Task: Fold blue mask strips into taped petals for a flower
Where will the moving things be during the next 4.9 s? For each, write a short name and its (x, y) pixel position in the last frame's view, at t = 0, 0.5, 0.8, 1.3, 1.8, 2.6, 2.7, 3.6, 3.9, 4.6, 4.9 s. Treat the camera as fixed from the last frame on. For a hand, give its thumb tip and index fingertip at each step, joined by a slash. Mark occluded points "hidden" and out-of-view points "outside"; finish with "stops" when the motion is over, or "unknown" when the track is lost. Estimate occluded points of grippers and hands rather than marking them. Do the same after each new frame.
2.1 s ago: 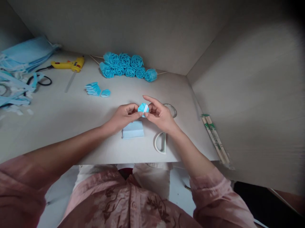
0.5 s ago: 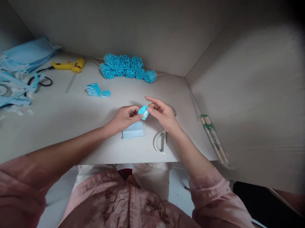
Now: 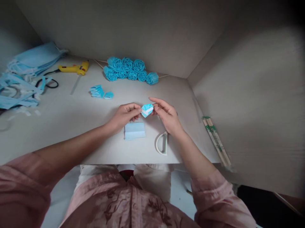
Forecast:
folded blue mask petal: (147, 110) (141, 92) (113, 94) (108, 92) (110, 94) (109, 93) (110, 93) (107, 93) stops
left hand: (144, 110)/(141, 113) (143, 116)/(144, 120) (146, 129)/(144, 134) (146, 129)/(146, 133) (145, 129)/(145, 133) (145, 129)/(147, 132) (145, 129)/(147, 132) (145, 129)/(145, 133) (146, 129)/(146, 132) (137, 108)/(136, 114) (138, 108)/(139, 114)
right hand: (153, 107)/(149, 100) (141, 95)/(143, 94) (117, 92)/(118, 88) (112, 91)/(111, 86) (114, 91)/(112, 88) (106, 98)/(107, 91) (107, 97)/(108, 91) (115, 97)/(105, 99) (115, 97)/(105, 100) (145, 109)/(140, 108) (144, 125)/(142, 124)

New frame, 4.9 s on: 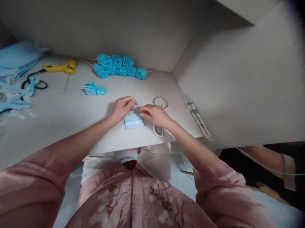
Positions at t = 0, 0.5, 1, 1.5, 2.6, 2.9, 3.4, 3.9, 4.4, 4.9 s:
blue and white mask strip: (134, 120) (134, 117) (140, 104) (135, 94) (135, 95) (135, 97) (140, 100) (138, 95) (137, 97) (136, 98)
left hand: (135, 100)/(136, 105) (137, 101)/(137, 106) (142, 102)/(141, 96) (139, 96)/(134, 94) (140, 99)/(136, 94) (139, 100)/(135, 94) (140, 101)/(138, 91) (139, 98)/(137, 104) stops
right hand: (141, 115)/(140, 115) (138, 113)/(140, 115) (145, 102)/(143, 98) (150, 100)/(144, 94) (144, 97)/(144, 98) (143, 99)/(142, 93) (141, 103)/(138, 89) (143, 99)/(142, 85) (144, 102)/(137, 99) (139, 104)/(138, 105)

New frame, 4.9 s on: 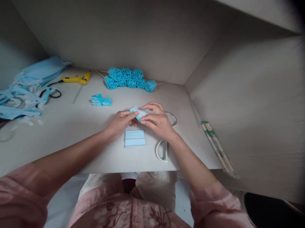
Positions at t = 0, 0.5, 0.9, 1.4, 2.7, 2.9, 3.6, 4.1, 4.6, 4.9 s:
blue and white mask strip: (139, 114) (141, 116) (138, 109) (139, 109) (144, 111) (144, 114) (144, 119) (142, 121) stops
left hand: (140, 113)/(139, 119) (142, 115)/(140, 121) (138, 109)/(140, 113) (140, 114)/(141, 115) (143, 115)/(141, 119) stops
right hand: (142, 120)/(140, 122) (146, 115)/(144, 105) (147, 121)/(136, 114) (143, 119)/(141, 120) (144, 116)/(143, 102) (144, 117)/(142, 104) (144, 116)/(143, 113) (147, 116)/(146, 116) (147, 119)/(143, 119) (147, 120)/(143, 120)

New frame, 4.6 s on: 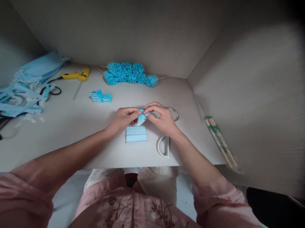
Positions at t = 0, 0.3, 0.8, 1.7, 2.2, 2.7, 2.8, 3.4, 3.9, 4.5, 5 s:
blue and white mask strip: (142, 117) (141, 117) (142, 115) (143, 117) (147, 112) stops
right hand: (149, 114)/(144, 115) (149, 115)/(144, 115) (148, 109)/(143, 112) (144, 115)/(145, 120) (147, 112)/(149, 116) (147, 111)/(151, 118) (147, 109)/(151, 118) (146, 111)/(150, 117) (144, 115)/(149, 119) (146, 112)/(149, 116) (146, 111)/(148, 114)

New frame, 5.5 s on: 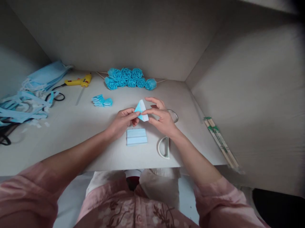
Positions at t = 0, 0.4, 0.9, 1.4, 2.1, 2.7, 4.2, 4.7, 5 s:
blue and white mask strip: (142, 110) (142, 110) (143, 111) (142, 112) (144, 115) (144, 115) (143, 118) stops
left hand: (141, 112)/(138, 117) (142, 115)/(139, 120) (144, 117)/(139, 122) (144, 117)/(138, 123) (143, 113)/(140, 120) (144, 115)/(140, 119) (146, 118)/(144, 121) (148, 123)/(143, 127) (146, 120)/(144, 123)
right hand: (147, 116)/(141, 115) (145, 115)/(146, 116) (145, 116)/(142, 107) (144, 117)/(141, 110) (144, 115)/(149, 118) (144, 115)/(149, 118) (147, 115)/(140, 115) (143, 117)/(143, 117) (146, 116)/(140, 116)

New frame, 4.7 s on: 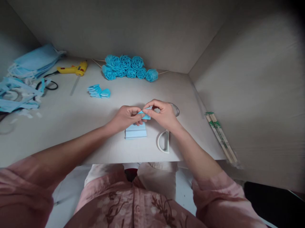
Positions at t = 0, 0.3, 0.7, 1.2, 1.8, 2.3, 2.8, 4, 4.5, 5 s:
blue and white mask strip: (144, 114) (143, 112) (143, 111) (143, 108) (142, 109) (142, 109) (142, 109) (143, 109) (148, 108) (142, 106)
left hand: (149, 117)/(143, 120) (147, 113)/(144, 117) (146, 111)/(144, 114) (145, 108)/(142, 112) (145, 109)/(142, 114) (145, 109)/(142, 113) (146, 111)/(142, 114) (144, 110)/(143, 113) (150, 109)/(147, 112) (143, 106)/(142, 111)
right hand: (143, 110)/(143, 110) (146, 109)/(140, 109) (148, 108)/(138, 108) (152, 102)/(144, 98) (146, 107)/(148, 109) (148, 104)/(147, 105) (146, 106)/(147, 110) (168, 123)/(166, 120) (169, 120)/(167, 121) (172, 119)/(169, 118)

